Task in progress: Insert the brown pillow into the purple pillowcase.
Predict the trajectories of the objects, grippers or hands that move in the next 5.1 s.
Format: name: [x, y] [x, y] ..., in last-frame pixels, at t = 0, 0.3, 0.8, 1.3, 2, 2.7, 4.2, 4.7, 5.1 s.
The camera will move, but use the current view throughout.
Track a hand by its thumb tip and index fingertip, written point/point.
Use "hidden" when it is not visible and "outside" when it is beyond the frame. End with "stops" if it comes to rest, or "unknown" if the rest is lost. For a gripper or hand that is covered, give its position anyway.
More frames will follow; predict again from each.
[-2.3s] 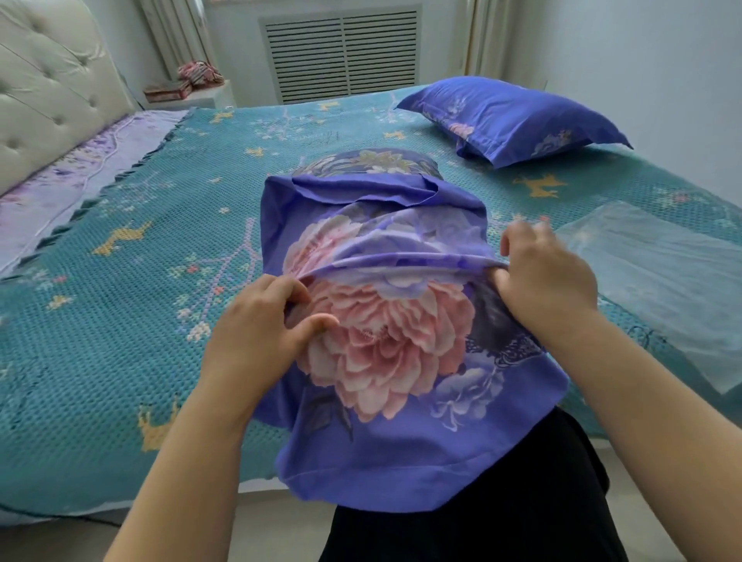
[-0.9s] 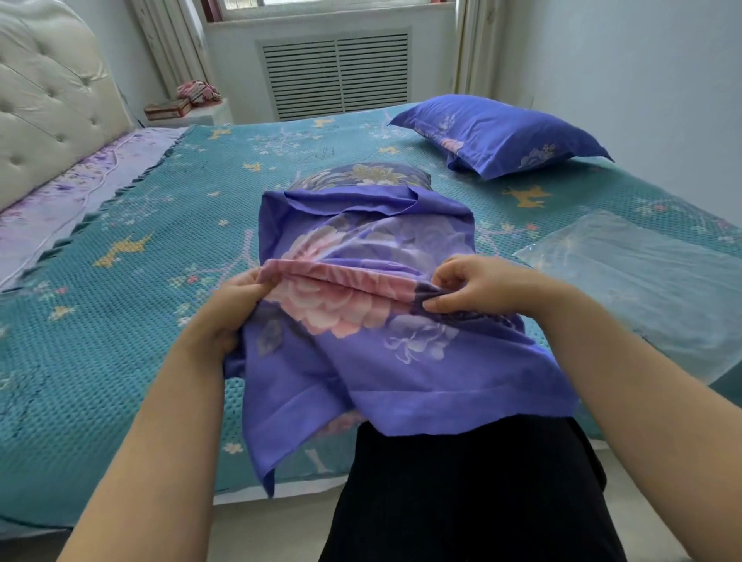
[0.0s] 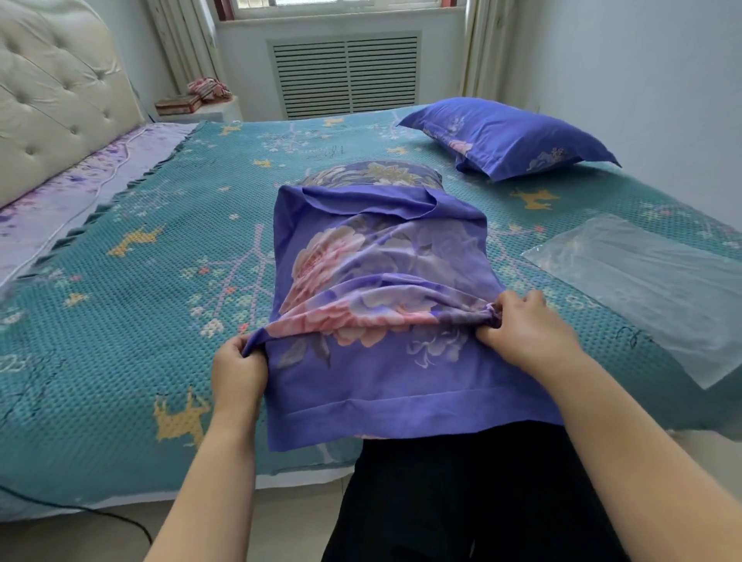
brown patterned pillow: [377, 226] [377, 225] [383, 228] [384, 230] [383, 227] [382, 226] [396, 230] [394, 136] [372, 206]
purple floral pillowcase: [388, 315] [386, 312] [387, 312] [382, 311] [388, 316] [387, 311] [390, 308] [413, 206] [394, 294]
left hand: [266, 343]/[273, 345] [288, 321]/[297, 314] [272, 334]/[282, 340] [291, 354]/[281, 363] [292, 337]/[300, 344] [329, 283]/[309, 315] [396, 304]/[385, 269] [378, 204]/[421, 212] [318, 273]/[348, 279]
right hand: [477, 324]/[500, 310] [491, 321]/[491, 328] [470, 310]/[465, 319] [495, 310]/[471, 279] [468, 318]/[459, 322] [431, 284]/[468, 299] [453, 320]/[449, 320] [424, 164]/[420, 128] [310, 291]/[314, 262]

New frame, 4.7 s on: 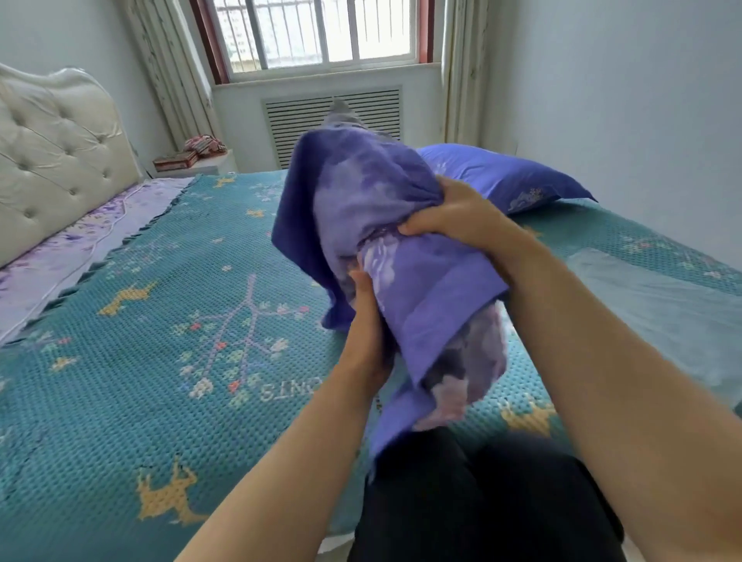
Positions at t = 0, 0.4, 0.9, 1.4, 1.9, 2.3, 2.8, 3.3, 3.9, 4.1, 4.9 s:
brown patterned pillow: [371, 203] [358, 260] [339, 272] [346, 271] [339, 267] [341, 262] [339, 264] [341, 261] [350, 263] [354, 264] [365, 266]
purple floral pillowcase: [394, 267] [384, 346] [363, 356] [362, 362] [365, 350] [368, 344] [365, 348] [353, 347] [373, 350] [372, 346] [389, 346]
left hand: [360, 266]/[403, 269] [307, 330]/[338, 332] [252, 324]/[245, 319] [326, 404]/[313, 381] [298, 349]/[292, 356] [296, 336]/[298, 344] [301, 321]/[293, 341] [283, 323]/[287, 344] [354, 300]/[347, 304] [352, 295]/[344, 305] [370, 303]/[361, 313]
right hand: [400, 228]/[394, 197] [298, 350]/[302, 318] [341, 331]/[334, 326] [448, 357]/[447, 350] [417, 317]/[421, 317] [421, 317]/[422, 311] [396, 323]/[409, 327] [384, 305]/[397, 313] [405, 288]/[420, 304] [512, 308]/[511, 326] [426, 325]/[423, 341]

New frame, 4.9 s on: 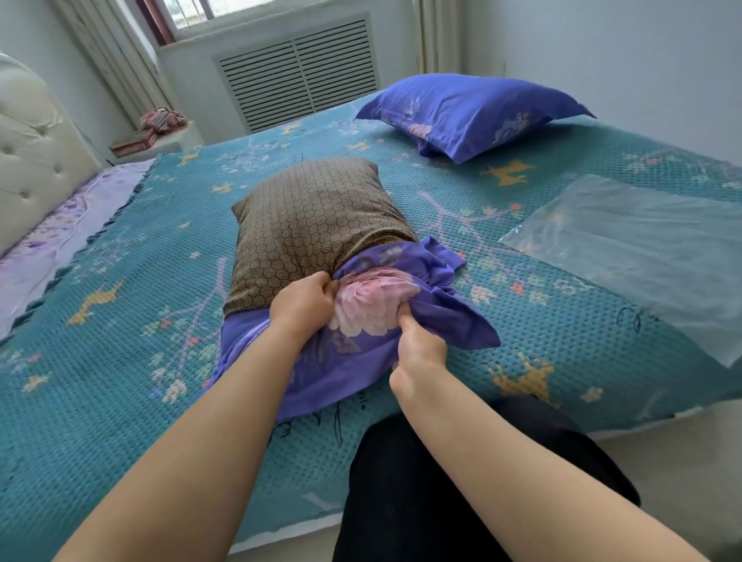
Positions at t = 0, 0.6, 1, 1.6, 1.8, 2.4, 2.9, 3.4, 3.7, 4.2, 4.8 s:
brown patterned pillow: [319, 238] [336, 223] [348, 224] [332, 248] [340, 250] [347, 257] stops
purple floral pillowcase: [359, 324] [380, 301] [414, 323] [451, 276] [459, 276] [477, 273] [476, 277] [476, 277] [476, 279] [478, 279] [483, 276]
left hand: [334, 279]/[327, 291] [395, 240]/[381, 214] [449, 179]/[428, 183] [320, 160]/[314, 174] [359, 177]/[351, 213] [395, 306]/[387, 328] [378, 315]/[382, 330] [391, 315]/[397, 327] [394, 317]/[402, 325] [392, 317]/[401, 327] [399, 317]/[407, 330]
right hand: [395, 297]/[397, 315] [453, 290]/[442, 296] [490, 258]/[480, 277] [598, 186]/[576, 216] [598, 195]/[579, 217] [562, 295]/[535, 324] [522, 334]/[521, 345] [532, 317]/[575, 319] [514, 300]/[522, 313] [511, 333]/[499, 354] [503, 322]/[486, 337]

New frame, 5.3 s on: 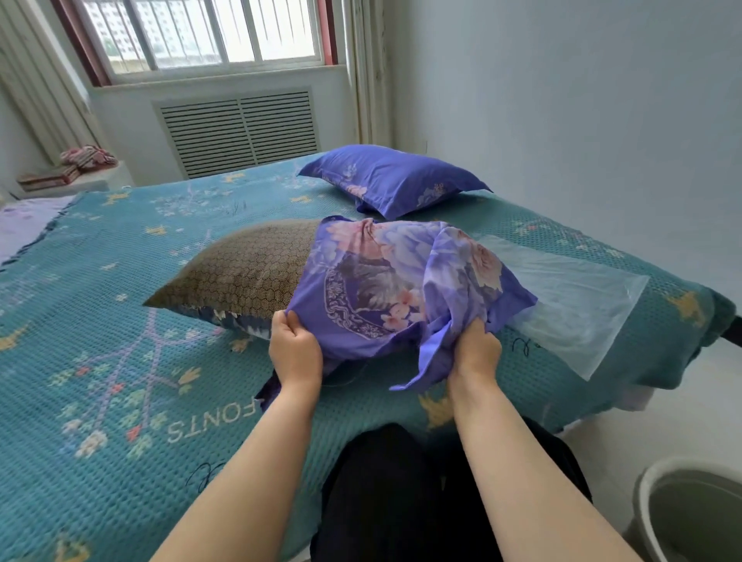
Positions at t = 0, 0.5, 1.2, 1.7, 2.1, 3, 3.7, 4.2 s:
brown patterned pillow: [301, 280] [312, 303] [304, 310] [311, 326] [312, 331] [311, 313] [330, 288] [353, 280]
purple floral pillowcase: [400, 292] [376, 301] [414, 333] [413, 347] [405, 352] [409, 345] [392, 350] [362, 336]
left hand: [289, 312]/[300, 326] [222, 311]/[227, 313] [373, 256]/[352, 271] [298, 289]/[296, 301] [314, 313]/[312, 322] [411, 281]/[377, 243] [300, 290]/[282, 281] [314, 376]/[292, 351]
right hand: [471, 318]/[457, 323] [513, 321]/[507, 318] [485, 341]/[486, 352] [496, 281]/[518, 294] [411, 285]/[432, 271] [429, 273]/[434, 294] [445, 241]/[459, 261] [412, 373]/[415, 331]

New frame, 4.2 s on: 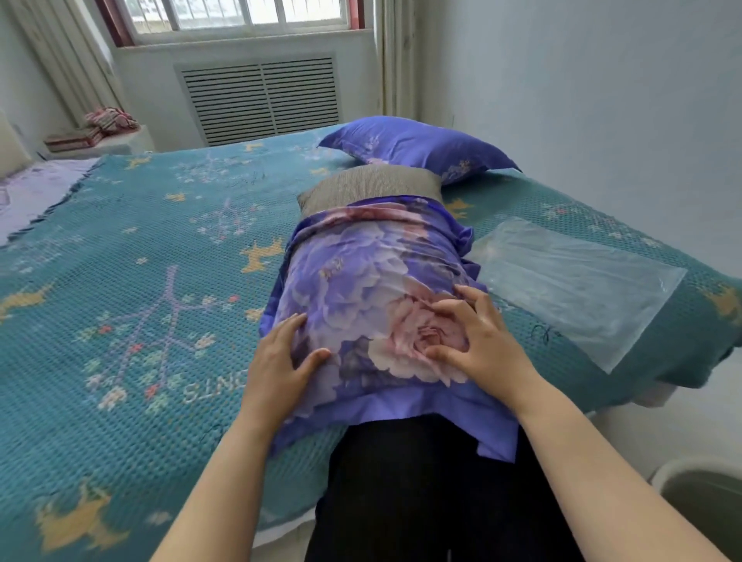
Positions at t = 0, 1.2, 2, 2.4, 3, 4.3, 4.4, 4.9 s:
brown patterned pillow: [371, 255] [380, 241] [383, 240] [362, 232] [312, 239] [323, 245] [327, 247] [357, 274]
purple floral pillowcase: [377, 313] [387, 301] [368, 293] [340, 283] [299, 280] [310, 271] [314, 274] [341, 342]
left hand: [327, 350]/[305, 323] [335, 300]/[302, 319] [434, 334]/[429, 304] unknown
right hand: [426, 354]/[432, 311] [438, 298]/[459, 304] [448, 285]/[415, 291] [369, 281]/[357, 265] [393, 197]/[390, 212] [405, 175]/[416, 183] [405, 178]/[417, 185] [437, 242]/[465, 263]

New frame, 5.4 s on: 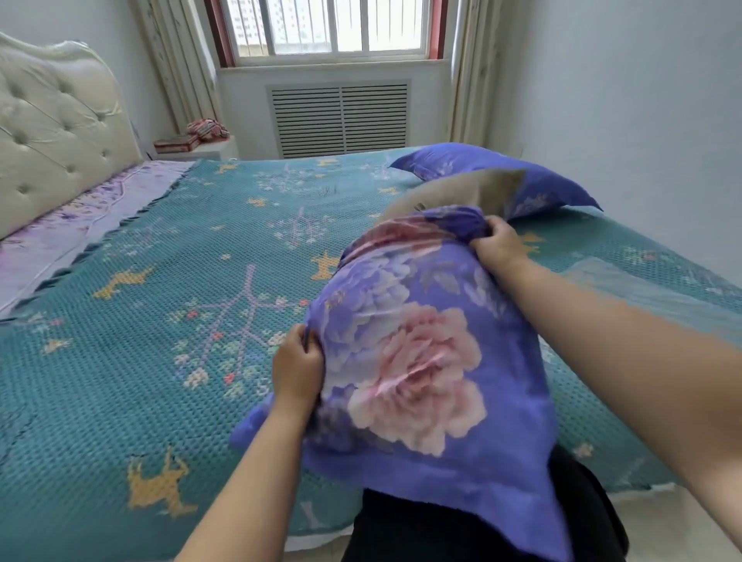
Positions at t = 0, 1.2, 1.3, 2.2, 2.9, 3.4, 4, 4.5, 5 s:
brown patterned pillow: [423, 284] [398, 277] [402, 276] [410, 274] [419, 284] [443, 288] [418, 312] [412, 327] [406, 332]
purple floral pillowcase: [417, 359] [444, 338] [444, 334] [457, 326] [473, 320] [525, 321] [496, 339] [485, 337] [474, 344]
left hand: [310, 329]/[311, 346] [396, 402]/[389, 400] [390, 398]/[378, 397] [418, 352]/[424, 366] [382, 315]/[373, 313] [458, 281]/[434, 310] [369, 270]/[354, 277] [363, 251]/[355, 252] [367, 272]/[362, 288]
right hand: [471, 244]/[469, 231] [402, 372]/[411, 355] [398, 374]/[406, 356] [471, 385]/[461, 430] [525, 369]/[496, 383] [577, 353]/[552, 359] [660, 391]/[621, 417] [703, 413]/[660, 446] [581, 270]/[596, 263]

